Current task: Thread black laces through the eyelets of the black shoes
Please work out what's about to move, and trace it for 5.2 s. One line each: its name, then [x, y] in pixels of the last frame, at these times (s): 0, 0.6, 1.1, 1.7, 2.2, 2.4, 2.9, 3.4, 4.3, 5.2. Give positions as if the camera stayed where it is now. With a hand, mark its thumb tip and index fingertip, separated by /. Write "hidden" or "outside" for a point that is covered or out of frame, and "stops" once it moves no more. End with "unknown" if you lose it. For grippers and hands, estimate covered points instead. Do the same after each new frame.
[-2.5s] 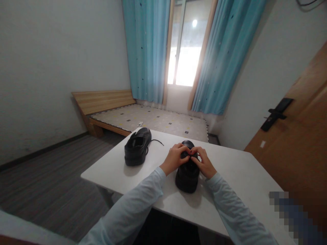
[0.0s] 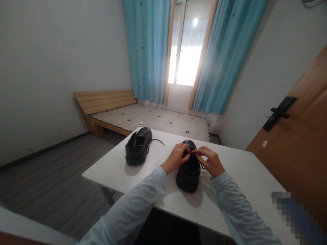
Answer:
right hand: [196, 155]/[192, 154] [196, 154]/[196, 154] [199, 150]/[200, 150] [207, 146]/[207, 146] [201, 148]/[201, 149] [196, 152]/[197, 153] [194, 153]/[195, 154] [193, 151]/[195, 153] [195, 150]/[197, 150] [197, 150]/[200, 147]

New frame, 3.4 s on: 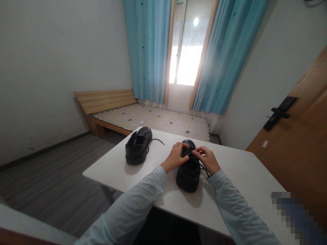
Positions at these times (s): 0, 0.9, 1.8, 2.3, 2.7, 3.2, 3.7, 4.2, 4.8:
right hand: [193, 151]/[195, 153] [195, 149]/[197, 150] [197, 149]/[200, 146] [197, 151]/[199, 148] [197, 155]/[198, 149] [197, 156]/[200, 157] [201, 152]/[203, 153] [205, 147]/[203, 152] [202, 148]/[205, 152]

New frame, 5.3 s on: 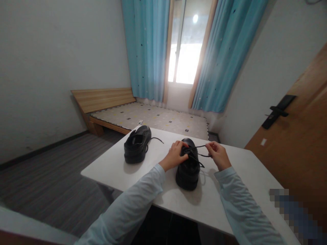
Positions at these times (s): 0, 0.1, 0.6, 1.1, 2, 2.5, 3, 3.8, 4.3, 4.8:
left hand: [186, 155]/[188, 148] [186, 155]/[188, 148] [188, 155]/[188, 147] [188, 150]/[187, 149] [187, 148]/[187, 148] [189, 147]/[189, 147] [193, 142]/[193, 138] [188, 148]/[188, 147] [189, 147]/[186, 145] [188, 142]/[185, 145]
right hand: [205, 144]/[207, 147] [205, 144]/[207, 147] [198, 149]/[197, 144] [193, 153]/[191, 147] [193, 153]/[191, 147] [193, 153]/[192, 147] [194, 153]/[192, 147] [197, 149]/[193, 147] stops

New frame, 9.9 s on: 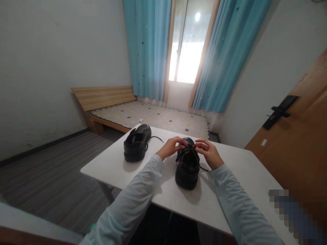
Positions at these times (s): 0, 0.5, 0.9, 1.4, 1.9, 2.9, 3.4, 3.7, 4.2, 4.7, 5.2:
right hand: [195, 149]/[196, 142] [195, 147]/[195, 145] [197, 148]/[194, 145] [195, 150]/[197, 150] [199, 146]/[199, 148] [204, 142]/[205, 146] [202, 144]/[204, 145] [203, 144]/[204, 146] [205, 144]/[205, 147] [206, 144]/[206, 146] [208, 144]/[208, 146]

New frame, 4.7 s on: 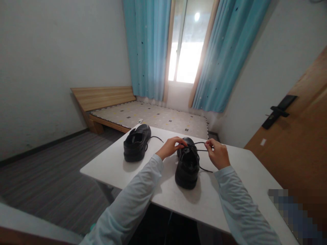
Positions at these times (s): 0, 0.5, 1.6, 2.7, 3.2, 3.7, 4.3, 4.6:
black shoelace: [193, 148] [194, 146] [188, 148] stops
right hand: [205, 144]/[206, 146] [207, 144]/[208, 145] [192, 156]/[193, 143] stops

